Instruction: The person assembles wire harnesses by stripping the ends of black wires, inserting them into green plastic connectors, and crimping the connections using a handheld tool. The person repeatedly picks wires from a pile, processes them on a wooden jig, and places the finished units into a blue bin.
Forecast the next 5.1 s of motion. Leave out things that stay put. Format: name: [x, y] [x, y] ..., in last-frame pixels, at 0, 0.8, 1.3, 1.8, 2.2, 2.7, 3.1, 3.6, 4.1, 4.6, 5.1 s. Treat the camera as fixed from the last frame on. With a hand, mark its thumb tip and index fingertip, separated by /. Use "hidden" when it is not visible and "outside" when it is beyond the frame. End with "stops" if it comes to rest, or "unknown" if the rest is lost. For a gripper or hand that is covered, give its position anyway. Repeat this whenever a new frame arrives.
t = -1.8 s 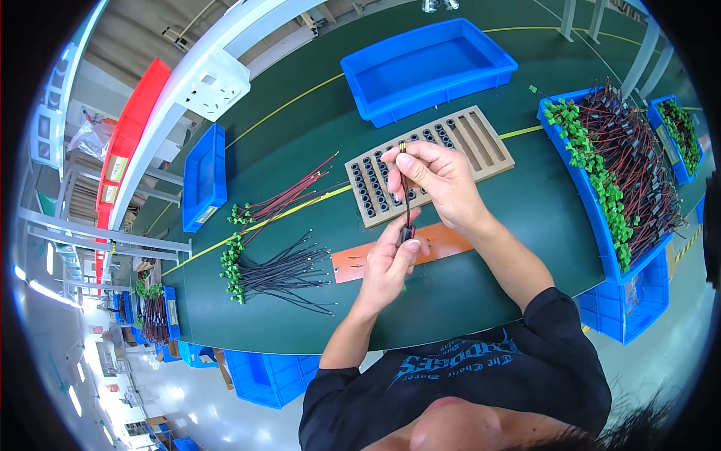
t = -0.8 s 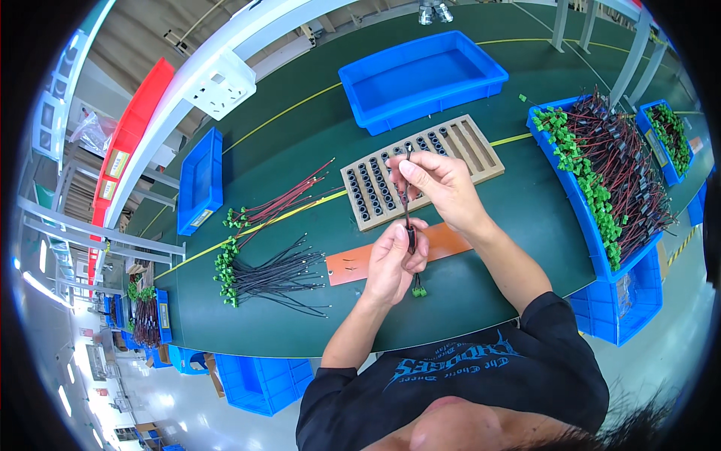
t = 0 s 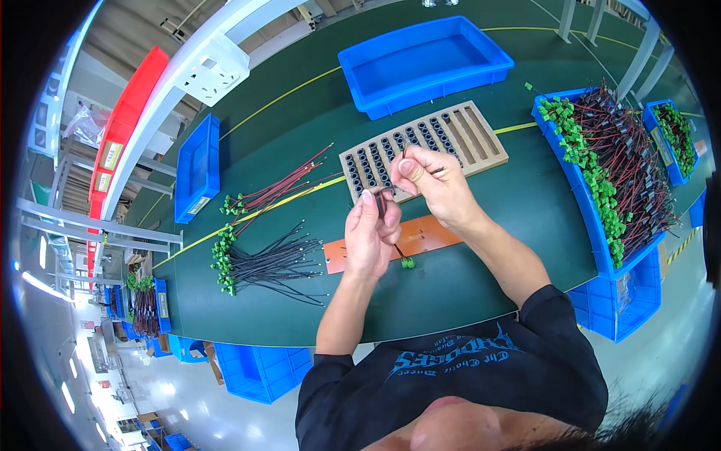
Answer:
red and black wire harness with ferrite core: [382, 203] [404, 227] [387, 223] [399, 225] [394, 224] [400, 223] [395, 225] [508, 217] [633, 137] hidden hidden
left hand: [367, 194]/[392, 199] [389, 223]/[414, 223] [371, 218]/[397, 215] [384, 221]/[410, 220] [380, 219]/[405, 219] [395, 224]/[416, 221] [396, 229]/[410, 222] [429, 271]/[428, 246] [436, 283]/[438, 268] [419, 285]/[425, 273] [277, 264]/[281, 255]
right hand: [400, 158]/[399, 182] [390, 178]/[387, 177] [393, 159]/[395, 171] [394, 160]/[383, 170] [391, 162]/[376, 174] [384, 168]/[379, 186] [385, 170]/[377, 188] [518, 178]/[508, 199] [632, 115]/[641, 124] [453, 120]/[447, 110] [450, 110]/[456, 107]

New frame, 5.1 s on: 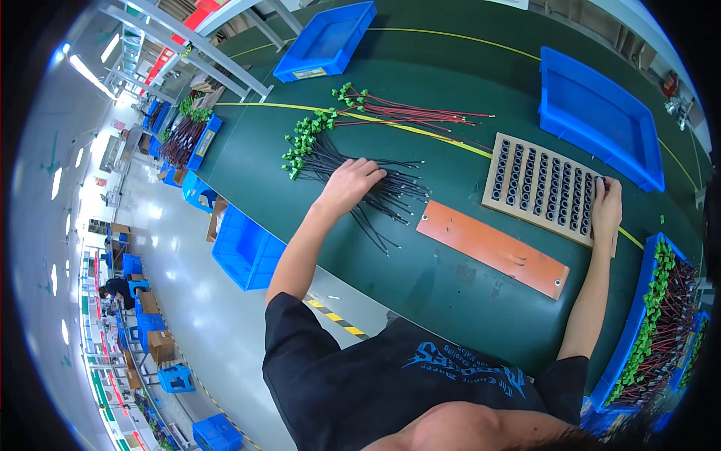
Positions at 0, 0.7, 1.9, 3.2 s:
red and black wire pair with green connectors: hidden hidden [389, 125] [483, 244]
black cylindrical ferrite core: [602, 182] [602, 184] [602, 184] [571, 249]
left hand: [368, 182]/[378, 175] [323, 150]/[325, 147] [412, 135]/[416, 132] [514, 258]/[509, 258]
right hand: [602, 179]/[606, 180] [601, 180]/[604, 180] [598, 179]/[602, 179] [577, 252]/[570, 240]

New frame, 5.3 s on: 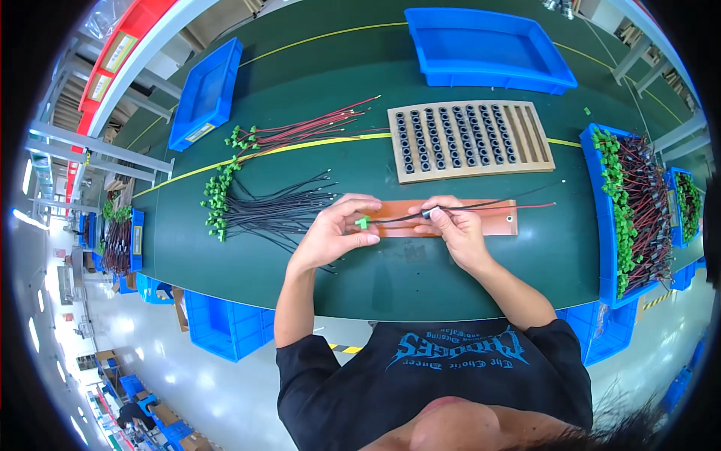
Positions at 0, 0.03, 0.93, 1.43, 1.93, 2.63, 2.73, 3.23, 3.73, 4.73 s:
red and black wire pair with green connectors: [451, 209] [451, 209] [446, 209] [445, 209] [445, 208] [442, 210] [442, 211] [442, 212] [447, 211] [429, 207]
left hand: [376, 230]/[381, 207] [371, 228]/[376, 208] [367, 212]/[368, 209] [373, 224]/[367, 205] [366, 223]/[367, 214] [360, 220]/[363, 209] [358, 218]/[361, 209] [368, 228]/[371, 220] [367, 227]/[369, 218] [415, 204]/[430, 181]

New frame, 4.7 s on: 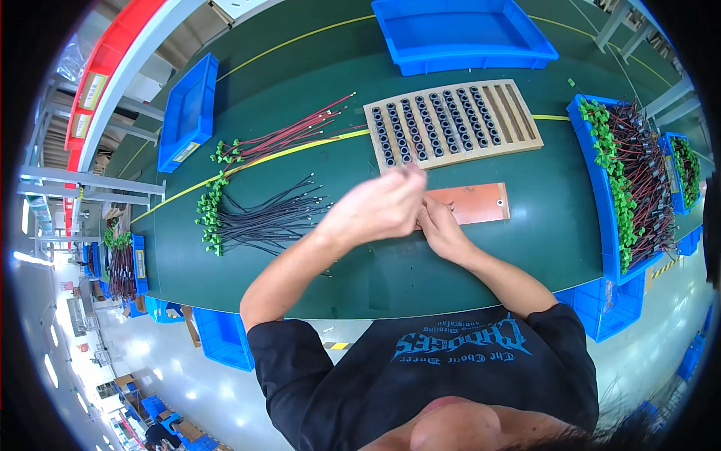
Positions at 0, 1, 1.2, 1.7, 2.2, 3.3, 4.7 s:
red and black wire pair with green connectors: [415, 201] [405, 212] [427, 203] [428, 200] [433, 208] [427, 205] [426, 198]
left hand: [399, 200]/[411, 175] [404, 180]/[407, 173] [411, 183]/[413, 173] [418, 189]/[416, 179] [423, 209]/[426, 206] [429, 210]/[423, 210] [427, 214]/[417, 206]
right hand: [415, 201]/[407, 207] [421, 220]/[421, 211] [444, 199]/[444, 195] [448, 192]/[448, 190] [448, 194]/[456, 192] [447, 196]/[457, 192] [454, 193]/[452, 196]

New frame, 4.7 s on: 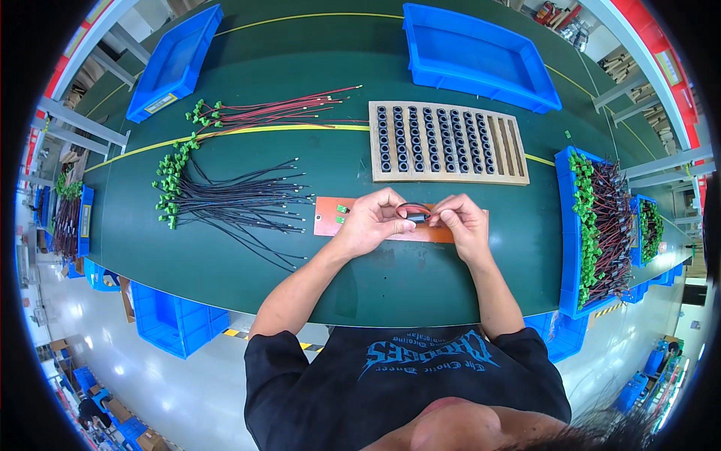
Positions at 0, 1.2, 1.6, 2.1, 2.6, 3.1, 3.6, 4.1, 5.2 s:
red and black wire pair with green connectors: [412, 210] [433, 215] [433, 216] [435, 218] [433, 218] [427, 224] stops
black cylindrical ferrite core: [416, 218] [434, 223] [433, 223] [438, 223] [436, 223] [416, 226] stops
left hand: [411, 226]/[402, 215] [430, 217]/[433, 215] [429, 218]/[431, 217] [432, 218]/[437, 217] [430, 220]/[435, 222] [422, 207]/[428, 198] [409, 226]/[417, 221] [417, 235]/[415, 224] [416, 230]/[419, 218]
right hand: [441, 210]/[438, 213] [449, 213]/[442, 212] [452, 212]/[444, 210] [450, 211]/[438, 208] [450, 212]/[438, 211] [447, 218]/[450, 219] [446, 217]/[452, 221] [446, 220]/[453, 225] [462, 219]/[469, 226]

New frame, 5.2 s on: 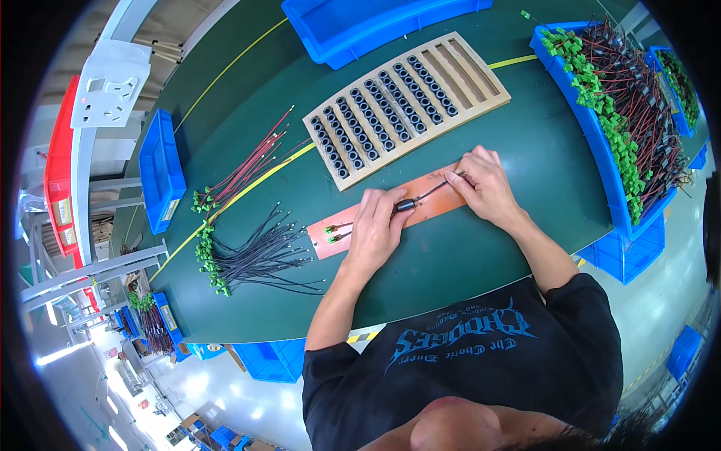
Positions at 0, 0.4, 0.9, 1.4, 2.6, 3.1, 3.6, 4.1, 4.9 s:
red and black wire pair with green connectors: [413, 202] [414, 203] [415, 201] [409, 203] [413, 202] [409, 202] [390, 202] [389, 189] [393, 196]
black cylindrical ferrite core: [406, 204] [406, 206] [408, 203] [408, 203] [414, 201] [412, 199] [392, 199] [390, 184] [398, 191]
left hand: [408, 212]/[403, 201] [405, 213]/[398, 205] [412, 214]/[401, 196] [404, 213]/[394, 205] [412, 210]/[405, 203] [414, 207]/[406, 192] [375, 192]/[374, 172] [390, 194]/[379, 166] [392, 204]/[383, 180]
right hand: [450, 177]/[465, 181] [451, 179]/[464, 182] [452, 175]/[465, 178] [434, 208]/[436, 175] [435, 194]/[442, 189] [428, 213]/[424, 184] [406, 201]/[408, 192] [403, 189]/[402, 174] [410, 188]/[409, 177]

